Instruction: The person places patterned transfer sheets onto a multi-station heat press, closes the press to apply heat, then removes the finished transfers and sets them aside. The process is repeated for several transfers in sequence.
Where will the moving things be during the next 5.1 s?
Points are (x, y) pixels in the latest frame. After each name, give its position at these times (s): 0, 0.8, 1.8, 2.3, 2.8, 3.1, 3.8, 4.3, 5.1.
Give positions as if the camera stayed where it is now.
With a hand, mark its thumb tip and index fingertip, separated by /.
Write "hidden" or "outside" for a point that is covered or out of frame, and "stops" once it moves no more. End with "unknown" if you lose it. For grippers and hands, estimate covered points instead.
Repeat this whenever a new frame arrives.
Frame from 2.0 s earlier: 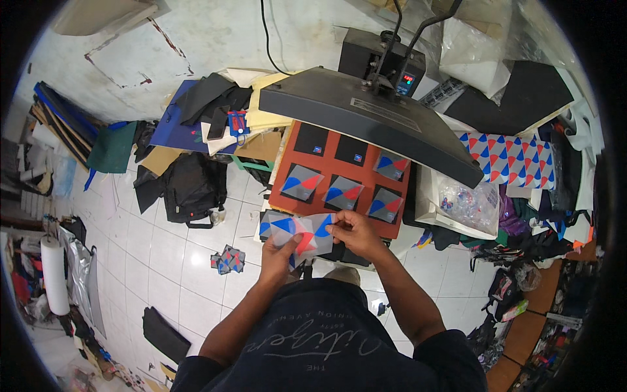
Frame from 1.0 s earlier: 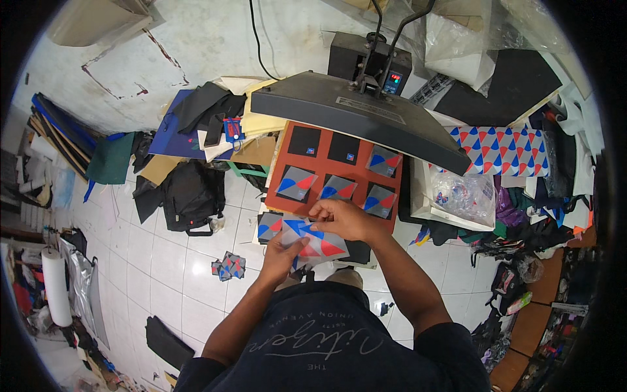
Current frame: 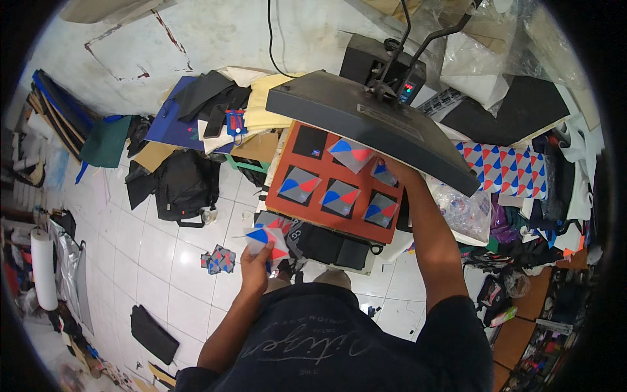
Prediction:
red and blue transfer sheet: (266, 243) (253, 259) (254, 260) (254, 260) (255, 261) (255, 259) (257, 257) (276, 246) (299, 232)
left hand: (272, 245)/(270, 240) (259, 259)/(256, 255) (260, 259)/(259, 256) (261, 260)/(260, 257) (261, 261)/(260, 258) (261, 260)/(260, 257) (263, 257)/(263, 255) (275, 249)/(277, 242) (291, 241)/(291, 233)
right hand: (378, 147)/(380, 145) (373, 143)/(377, 140) (370, 145)/(373, 141) (370, 145)/(373, 141) (371, 144)/(374, 141) (371, 144)/(374, 140) (373, 160)/(377, 154) (307, 243)/(313, 229) (316, 238)/(316, 234)

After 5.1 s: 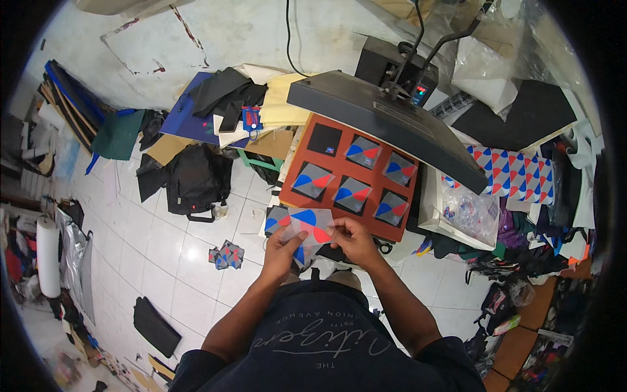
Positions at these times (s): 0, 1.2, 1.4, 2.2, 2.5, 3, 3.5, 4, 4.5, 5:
red and blue transfer sheet: (312, 225) (331, 141) stops
red and blue transfer sheet: (302, 250) (237, 247) stops
left hand: (304, 234)/(304, 226) (240, 242)/(240, 240) (243, 243)/(243, 242) stops
right hand: (329, 233)/(329, 229) (347, 129)/(354, 118) (345, 133)/(352, 121) (344, 134)/(353, 126) (346, 132)/(356, 120) (346, 134)/(354, 124) (346, 135)/(352, 126) (358, 126)/(365, 117) (341, 144)/(349, 139) (338, 146)/(346, 143)

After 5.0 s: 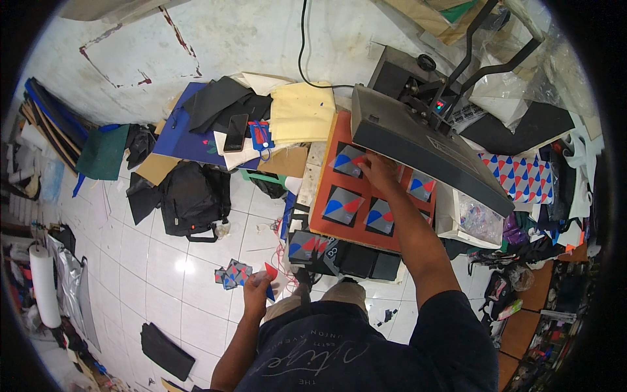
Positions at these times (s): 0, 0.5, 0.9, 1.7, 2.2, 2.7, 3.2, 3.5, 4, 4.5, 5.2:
red and blue transfer sheet: (267, 280) (266, 280) (272, 276) (271, 280) (270, 280) (271, 280) (271, 279) (270, 279) (294, 270) (348, 278) (475, 244)
left hand: (270, 277)/(269, 274) (269, 276)/(269, 273) (275, 273)/(274, 270) (275, 277)/(274, 273) (273, 276)/(273, 273) (274, 276)/(273, 272) (275, 275)/(274, 273) (273, 275)/(273, 272) (291, 267)/(291, 263) (343, 275)/(345, 273) (299, 317)/(297, 320)
right hand: (359, 164)/(366, 159) (368, 157)/(375, 151) (371, 164)/(376, 160) (355, 170)/(365, 162) (355, 168)/(364, 165) (355, 168)/(364, 161) (354, 167)/(364, 160) (367, 158)/(377, 150) (342, 261)/(346, 252) (360, 286)/(358, 285) (478, 252)/(477, 253)

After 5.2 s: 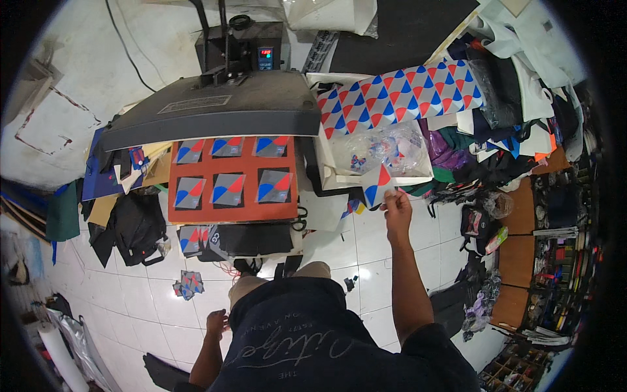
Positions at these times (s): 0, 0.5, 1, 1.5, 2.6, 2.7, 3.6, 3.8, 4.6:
heat press lid with lever handle: (216, 108) (216, 108) (216, 108) (210, 104) (219, 147) (227, 146) (243, 150) stops
red and blue transfer sheet: (378, 185) (415, 164) (436, 111) hidden hidden hidden hidden hidden hidden
left hand: (224, 308)/(227, 311) (246, 318)/(244, 315) (252, 322)/(249, 317) (226, 301)/(225, 302) (153, 209)/(142, 179) (168, 203)/(162, 170) (254, 178)/(251, 169) (241, 174)/(236, 164) (253, 306)/(252, 311)
right hand: (386, 194)/(387, 195) (423, 168)/(423, 167) (435, 116)/(436, 120) unknown

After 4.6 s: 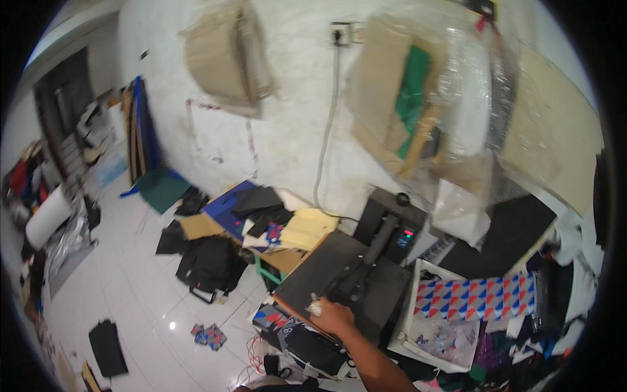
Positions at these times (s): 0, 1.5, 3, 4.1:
left hand: (255, 391)/outside (259, 371)/(254, 371) stops

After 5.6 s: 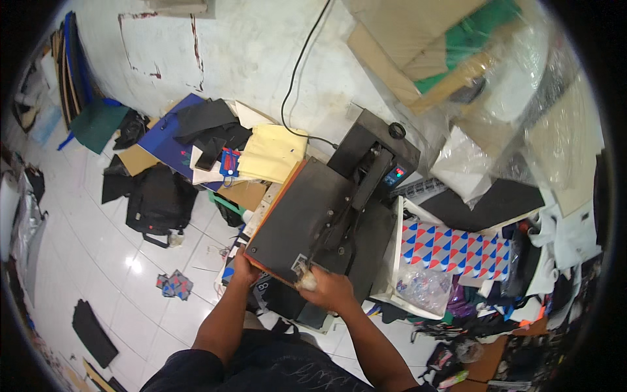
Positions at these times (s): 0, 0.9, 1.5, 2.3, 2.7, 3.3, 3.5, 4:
heat press lid with lever handle: (321, 229) (311, 229) (324, 232) (378, 187) (373, 218) stops
black fabric square with red and blue transfer: hidden hidden (280, 247) (280, 247) (280, 247) (276, 243) (268, 242) (249, 249)
black fabric square with red and blue transfer: hidden hidden (349, 287) (349, 287) (349, 287) (342, 272) (342, 271) (353, 279)
left hand: (241, 244)/(259, 241) (250, 250)/(264, 246) (242, 248)/(245, 252) (234, 320)/(237, 321) (237, 279)/(227, 274) (264, 245)/(239, 228) (254, 243)/(239, 234) (234, 251)/(233, 251)
right hand: (301, 292)/(313, 276) (321, 306)/(329, 298) (421, 222)/(426, 204) (482, 86)/(496, 58) (370, 317)/(370, 308) (344, 286)/(361, 284) (342, 284)/(357, 283) (357, 287)/(360, 286)

